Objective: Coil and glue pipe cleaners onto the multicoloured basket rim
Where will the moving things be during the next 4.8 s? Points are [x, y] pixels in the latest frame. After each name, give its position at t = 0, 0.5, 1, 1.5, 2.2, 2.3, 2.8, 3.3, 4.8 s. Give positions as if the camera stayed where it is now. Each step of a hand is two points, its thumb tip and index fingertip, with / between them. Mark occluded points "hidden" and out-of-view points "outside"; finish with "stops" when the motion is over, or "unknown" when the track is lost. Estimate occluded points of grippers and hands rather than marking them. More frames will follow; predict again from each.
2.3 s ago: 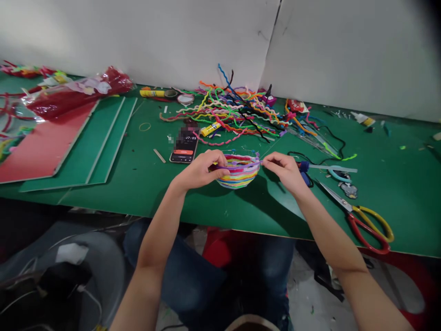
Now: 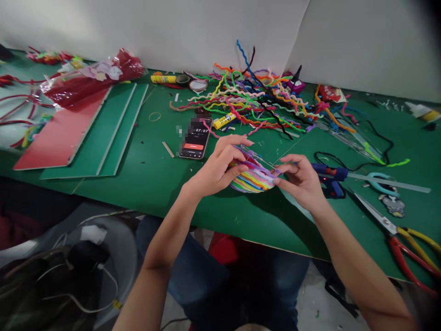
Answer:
multicoloured pipe cleaner basket: [251, 173] [252, 172] [250, 171] [239, 170] [247, 166] [248, 165] [249, 165] [248, 166] [252, 170]
purple pipe cleaner: [260, 172] [261, 171] [259, 174] [242, 194] [259, 186] [260, 186] [258, 191] [254, 192] [257, 183]
left hand: [247, 167]/[243, 165] [244, 161]/[241, 158] [241, 170]/[238, 146] [194, 156]/[193, 141] [254, 186]/[255, 182] [254, 187]/[256, 183] [252, 190]/[251, 189] [244, 186]/[249, 190] [243, 178]/[247, 180]
right hand: [273, 180]/[281, 162] [274, 182]/[279, 162] [274, 180]/[278, 165] [261, 192]/[258, 189] [268, 186]/[266, 179] [268, 186]/[267, 179] [268, 187]/[267, 184] [264, 189]/[259, 188] [262, 184]/[264, 180]

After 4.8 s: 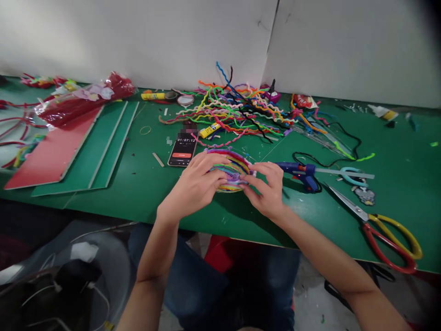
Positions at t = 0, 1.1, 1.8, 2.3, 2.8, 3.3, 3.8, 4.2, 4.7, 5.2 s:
multicoloured pipe cleaner basket: [231, 171] [234, 178] [230, 177] [232, 170] [242, 176] [245, 170] [246, 165] [248, 162] [249, 164] [238, 175]
left hand: [222, 178]/[227, 180] [225, 172]/[228, 176] [218, 170]/[219, 175] [217, 166]/[221, 163] [227, 180]/[227, 179] [231, 171]/[231, 167] [174, 164]/[189, 167] [181, 157]/[192, 171] [233, 173]/[232, 167] [239, 179]/[243, 182]
right hand: [242, 183]/[241, 179] [249, 172]/[245, 173] [253, 171]/[243, 168] [242, 177]/[255, 147] [249, 192]/[258, 151] [251, 188]/[268, 152] [255, 177]/[268, 150] [265, 168]/[261, 153] [261, 171]/[267, 152] [246, 188]/[262, 158]

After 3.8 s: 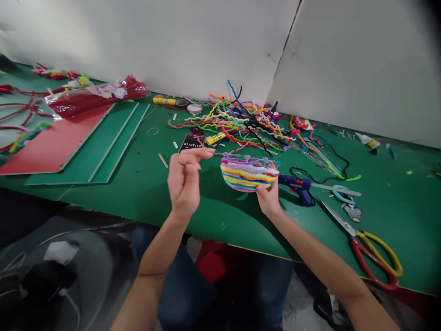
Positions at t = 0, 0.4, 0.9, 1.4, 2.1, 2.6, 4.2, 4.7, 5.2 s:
multicoloured pipe cleaner basket: [249, 174] [251, 171] [253, 173] [243, 182] [243, 182] [246, 179] [243, 168] [247, 191] [230, 175]
left hand: [195, 166]/[205, 170] [198, 160]/[203, 174] [239, 180]/[240, 174] [245, 185]/[249, 188] [246, 183]/[250, 186] [245, 190]/[243, 192] unknown
right hand: [257, 186]/[269, 163] [267, 178]/[263, 164] [263, 181]/[268, 164] [249, 195]/[263, 169] [245, 192]/[264, 169] [252, 185]/[267, 170] [265, 175]/[264, 177] [265, 176]/[262, 178] [258, 177]/[242, 182]

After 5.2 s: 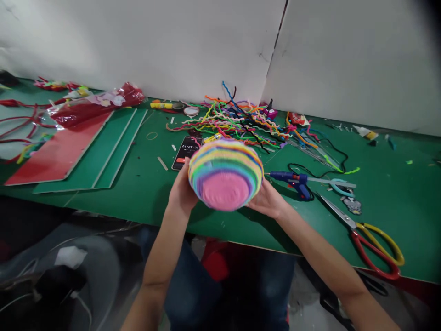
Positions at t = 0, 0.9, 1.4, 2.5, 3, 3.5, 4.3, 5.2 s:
multicoloured pipe cleaner basket: [226, 174] [241, 166] [239, 171] [237, 168] [226, 165] [236, 178] [237, 179] [240, 180]
left hand: [191, 156]/[203, 159] [222, 172]/[223, 168] [208, 167]/[225, 167] [227, 181]/[224, 180] [214, 181]/[211, 180] [228, 197]/[227, 181] [232, 201]/[231, 187] [233, 203]/[230, 190]
right hand: [254, 175]/[239, 180] [263, 170]/[257, 172] [258, 174]/[244, 181] [255, 173]/[248, 180] [262, 178]/[248, 169] [248, 188]/[254, 163] [251, 186]/[252, 165] [247, 191]/[256, 171]

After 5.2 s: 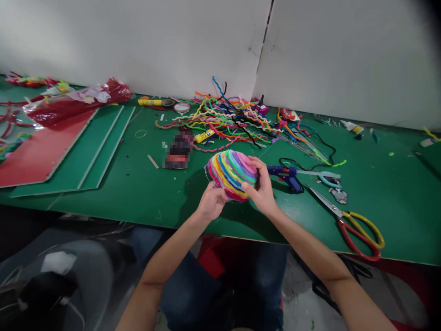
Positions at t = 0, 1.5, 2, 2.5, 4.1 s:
multicoloured pipe cleaner basket: [232, 175] [228, 173] [234, 176] [235, 191] hidden
left hand: [226, 197]/[222, 185] [220, 177]/[223, 167] [200, 164]/[217, 164] [212, 167]/[223, 170] [198, 164]/[217, 165]
right hand: [238, 184]/[247, 165] [254, 162]/[241, 161] [266, 162]/[253, 154] [258, 160]/[244, 168] unknown

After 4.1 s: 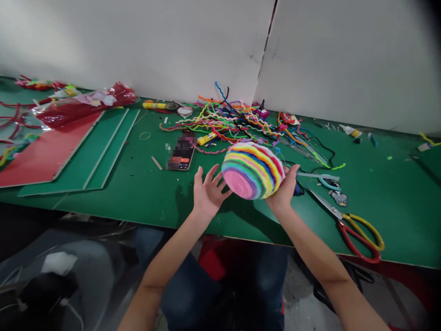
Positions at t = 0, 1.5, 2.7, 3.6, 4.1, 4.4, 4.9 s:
blue hot glue gun: [296, 184] [296, 184] [279, 198] [271, 199] [273, 196] [277, 191] [287, 177]
left hand: [201, 166]/[219, 167] [222, 195]/[222, 185] [211, 183]/[214, 190] [216, 187]/[215, 195] [216, 187]/[215, 195] [216, 187]/[217, 195] [207, 179]/[213, 179]

